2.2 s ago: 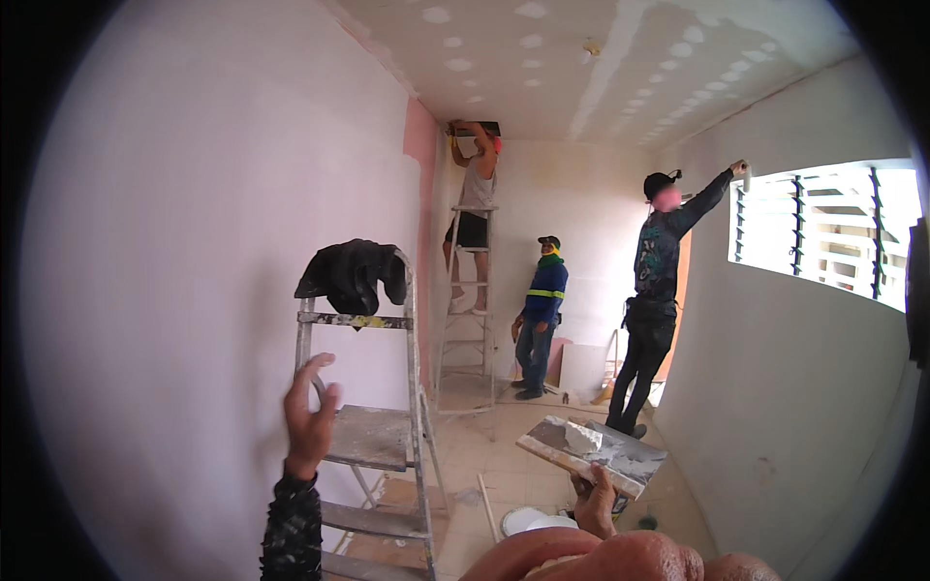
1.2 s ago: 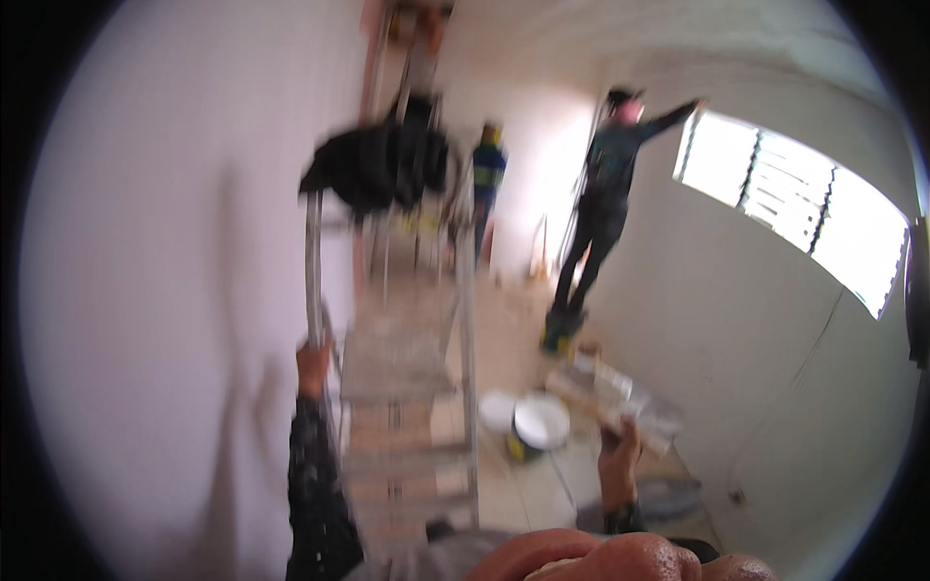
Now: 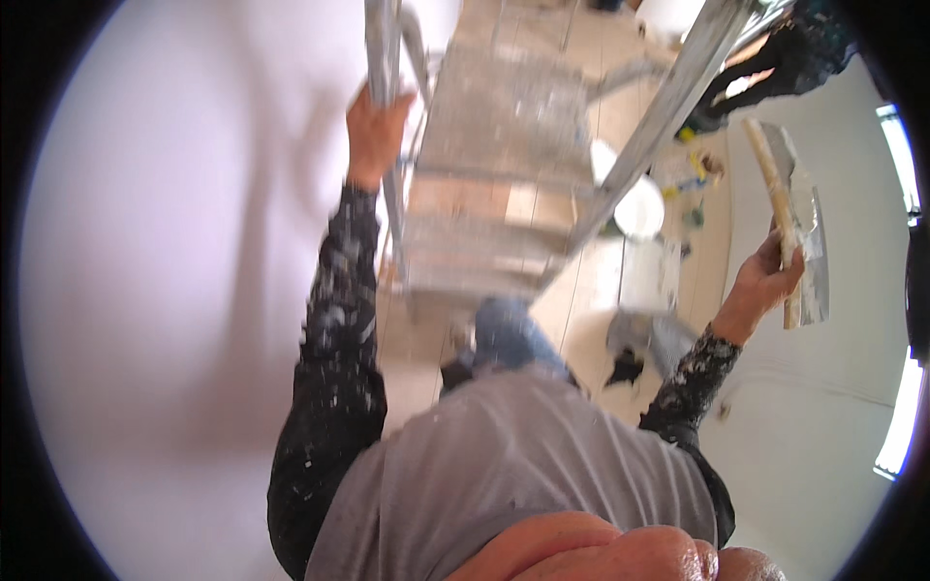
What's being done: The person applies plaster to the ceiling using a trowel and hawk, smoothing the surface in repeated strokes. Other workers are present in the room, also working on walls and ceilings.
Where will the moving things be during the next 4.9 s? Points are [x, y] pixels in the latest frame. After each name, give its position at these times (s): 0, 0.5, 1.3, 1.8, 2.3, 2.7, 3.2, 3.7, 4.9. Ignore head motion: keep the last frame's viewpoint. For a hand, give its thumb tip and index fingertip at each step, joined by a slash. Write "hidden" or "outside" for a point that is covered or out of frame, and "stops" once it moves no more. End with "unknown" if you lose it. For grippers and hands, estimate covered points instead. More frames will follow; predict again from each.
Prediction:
left hand: [412, 104]/[403, 87] [403, 110]/[393, 96] [379, 112]/[377, 94] unknown

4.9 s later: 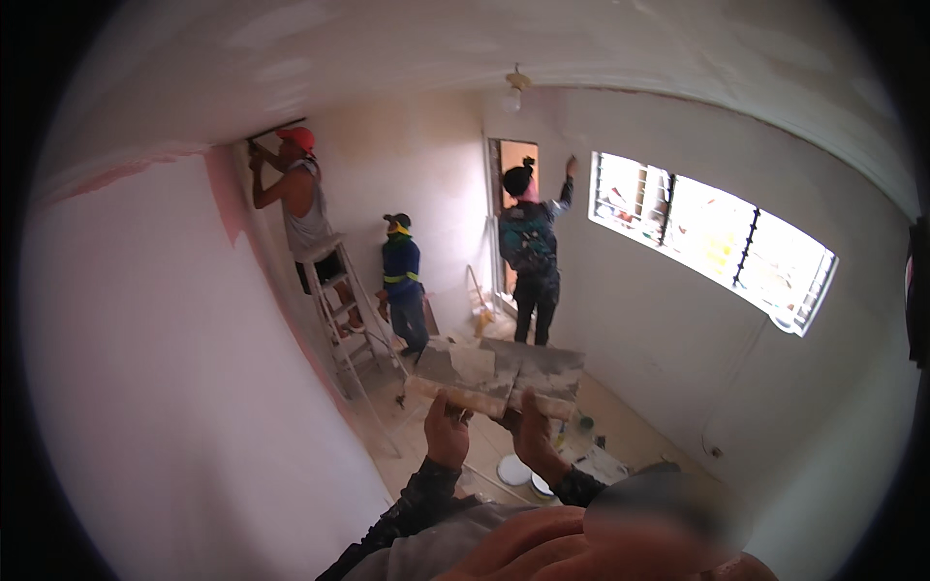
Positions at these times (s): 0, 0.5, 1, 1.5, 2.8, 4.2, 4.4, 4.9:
steel scraper blade loaded with plaster: [462, 372] [382, 404] [376, 438] [293, 522] [264, 507] outside outside outside
wide steel trowel with wooden grip: [535, 376] [579, 383] [503, 383] [551, 383] [296, 451] outside outside hidden
left hand: [439, 395]/[449, 390] [362, 424]/[360, 403] [349, 434]/[371, 426] [256, 519]/[272, 503] [234, 510]/[250, 500] unknown
right hand: [526, 389]/[509, 389] [574, 409]/[572, 396] [526, 404]/[495, 377] [540, 394]/[524, 375] [333, 443]/[299, 466] outside outside unknown

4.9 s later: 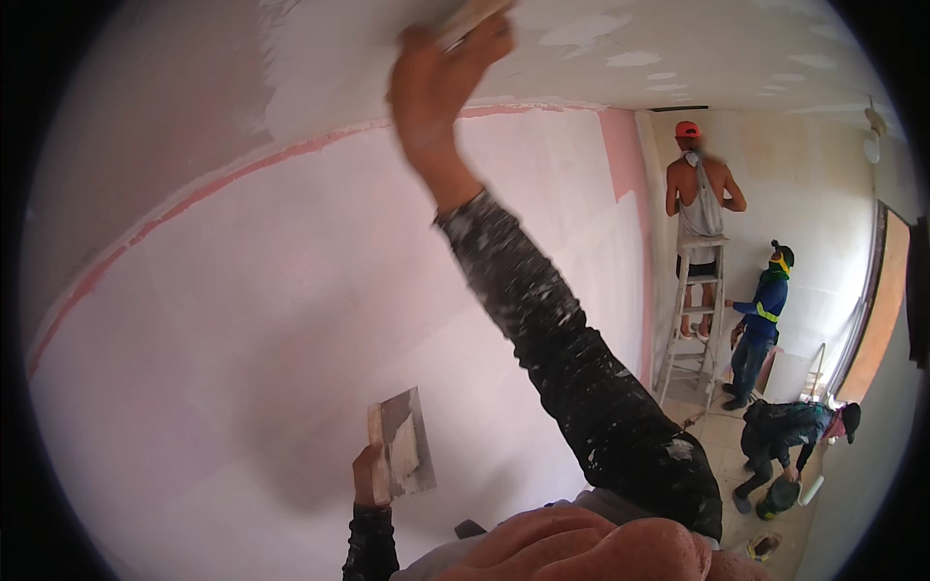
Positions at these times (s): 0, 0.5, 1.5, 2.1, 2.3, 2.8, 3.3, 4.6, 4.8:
steel scraper blade loaded with plaster: [401, 444] [368, 470] [394, 442] [399, 460] [399, 478] [417, 460] [385, 486] [417, 463] [435, 434]
wide steel trowel with wooden grip: [465, 17] [462, 32] [332, 69] [560, 52] [670, 41] [256, 18] [653, 41] [696, 35] outside
left hand: [377, 446]/[394, 437] [344, 471]/[360, 461] [365, 446]/[379, 439] [372, 463]/[384, 461] [374, 480]/[389, 476] [392, 462]/[411, 453] [360, 486]/[374, 483] [392, 465]/[408, 465] [407, 432]/[422, 431]
right hand: [415, 45]/[509, 0] outside [291, 123]/[322, 44] [509, 80]/[546, 47] [682, 23]/[682, 18] [216, 74]/outside [643, 18]/[659, 18] [692, 21]/[700, 13] outside

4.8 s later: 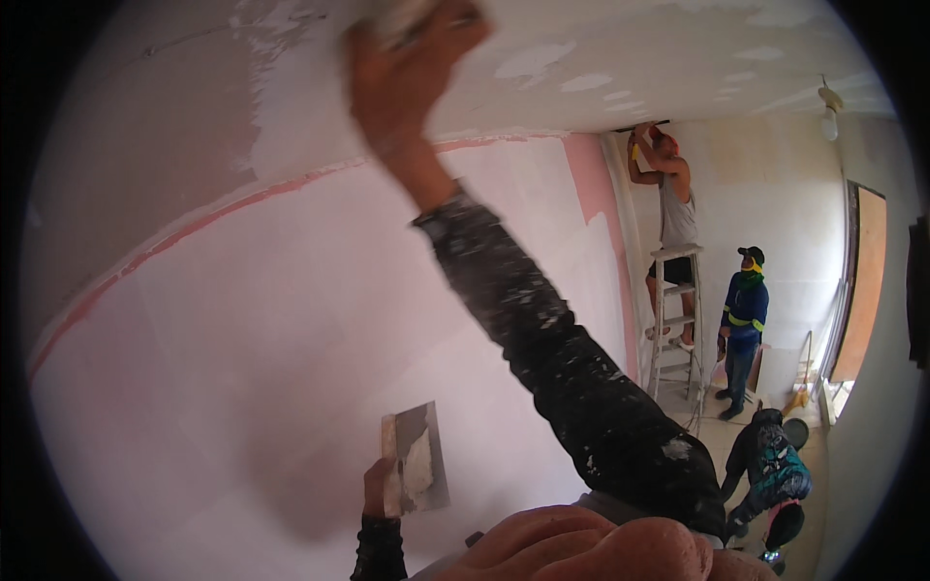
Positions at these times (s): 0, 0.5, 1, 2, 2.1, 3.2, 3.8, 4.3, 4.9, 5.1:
steel scraper blade loaded with plaster: [416, 459] [393, 482] [411, 471] [414, 462] [421, 463] [425, 460] [423, 463] [420, 461] [441, 437] [446, 429]
wide steel trowel with wooden grip: [407, 15] [629, 43] [606, 58] [539, 81] [560, 92] [620, 3] [644, 31] [637, 42] outside [344, 10]
left hand: [388, 458]/[403, 458] [371, 475]/[384, 472] [386, 469]/[399, 472] [387, 473]/[401, 467] [390, 471]/[404, 466] [399, 458]/[416, 453] [398, 462]/[415, 461] [400, 458]/[418, 455] [417, 436]/[436, 433] [425, 428]/[445, 425]
right hand: [362, 31]/outside [610, 29]/[623, 28] [604, 46]/[599, 39] [545, 95]/[567, 64] [557, 102]/[581, 76] [583, 18]/outside [585, 23]/[633, 21] [620, 25]/[621, 15] outside [399, 29]/outside

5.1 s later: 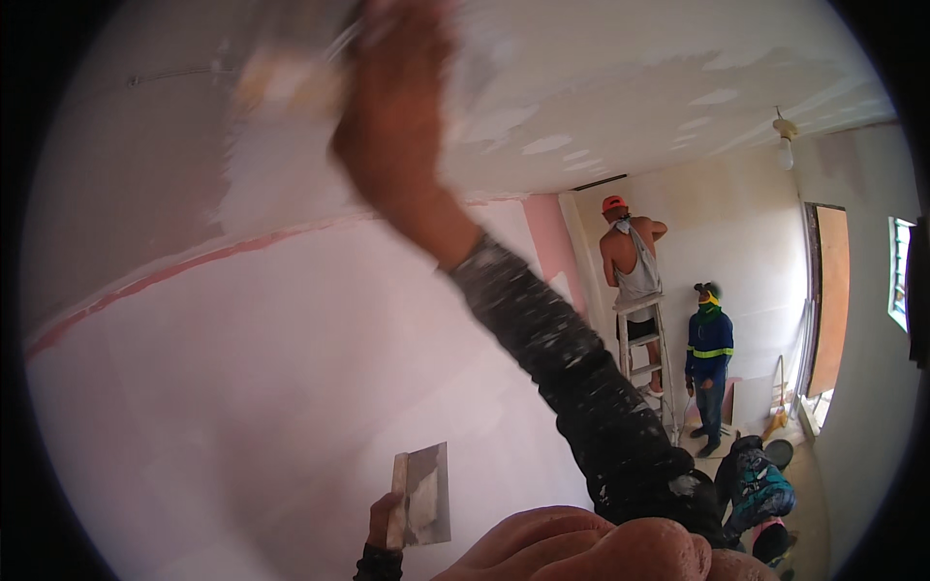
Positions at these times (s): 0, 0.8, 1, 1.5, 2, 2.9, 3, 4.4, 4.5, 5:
steel scraper blade loaded with plaster: [420, 495] [426, 499] [412, 512] [401, 511] [432, 488] [527, 446] [526, 445] [451, 460] [449, 465] [441, 461]
wide steel trowel with wooden grip: [320, 65] [359, 209] [685, 51] [372, 189] [606, 174] [620, 423] [583, 437] [630, 62] [591, 106] [623, 53]
left hand: [398, 494]/[418, 491] [396, 503]/[413, 500] [389, 508]/[408, 504] [376, 510]/[396, 504] [413, 478]/[433, 469] [501, 439]/[521, 430] [502, 439]/[522, 431] [426, 454]/[450, 455] [423, 458]/[447, 459] [417, 455]/[440, 454]
right hand: [371, 90]/[383, 18] [406, 189]/[394, 133] [610, 67]/[654, 44] [388, 207]/[384, 160] [586, 207]/[601, 187] [605, 451]/[613, 438] [582, 459]/[583, 439] [604, 85]/[640, 54] [573, 128]/[603, 97] outside/[652, 11]

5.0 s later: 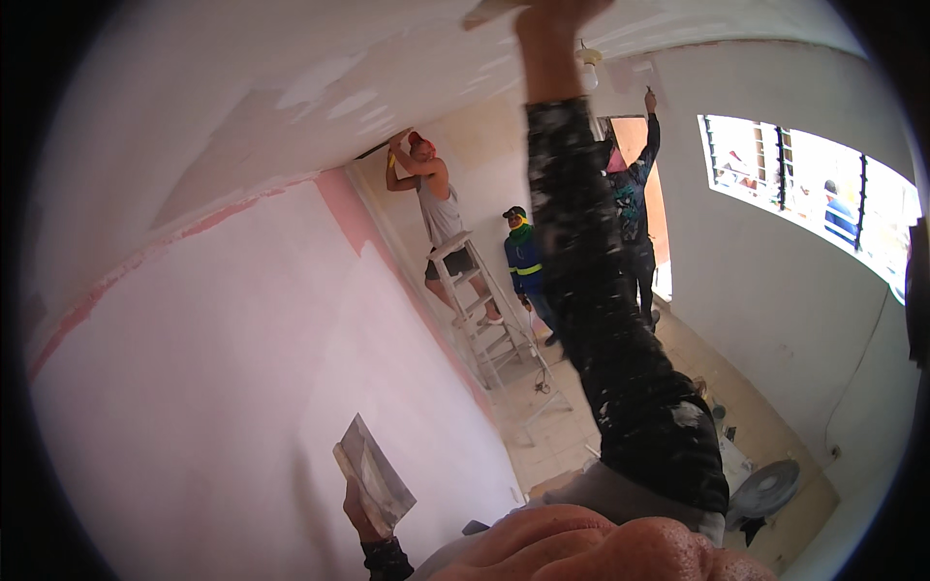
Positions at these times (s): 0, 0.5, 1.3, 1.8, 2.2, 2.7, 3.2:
steel scraper blade loaded with plaster: [373, 474] [382, 506] [381, 475] [384, 505] [395, 511] [399, 525] [405, 515]
wide steel trowel with wooden grip: [501, 9] [594, 30] hidden hidden [573, 44] [548, 52] [576, 51]
left hand: [350, 482]/[367, 468] [355, 514]/[367, 496] [358, 481]/[376, 467] [356, 511]/[372, 496] [365, 513]/[379, 498] [369, 523]/[380, 506] [378, 522]/[391, 506]
right hand: outside [566, 14]/[572, 11] outside [544, 6]/[541, 2] [565, 30]/[564, 27] [561, 15]/[563, 12] [572, 27]/[571, 24]

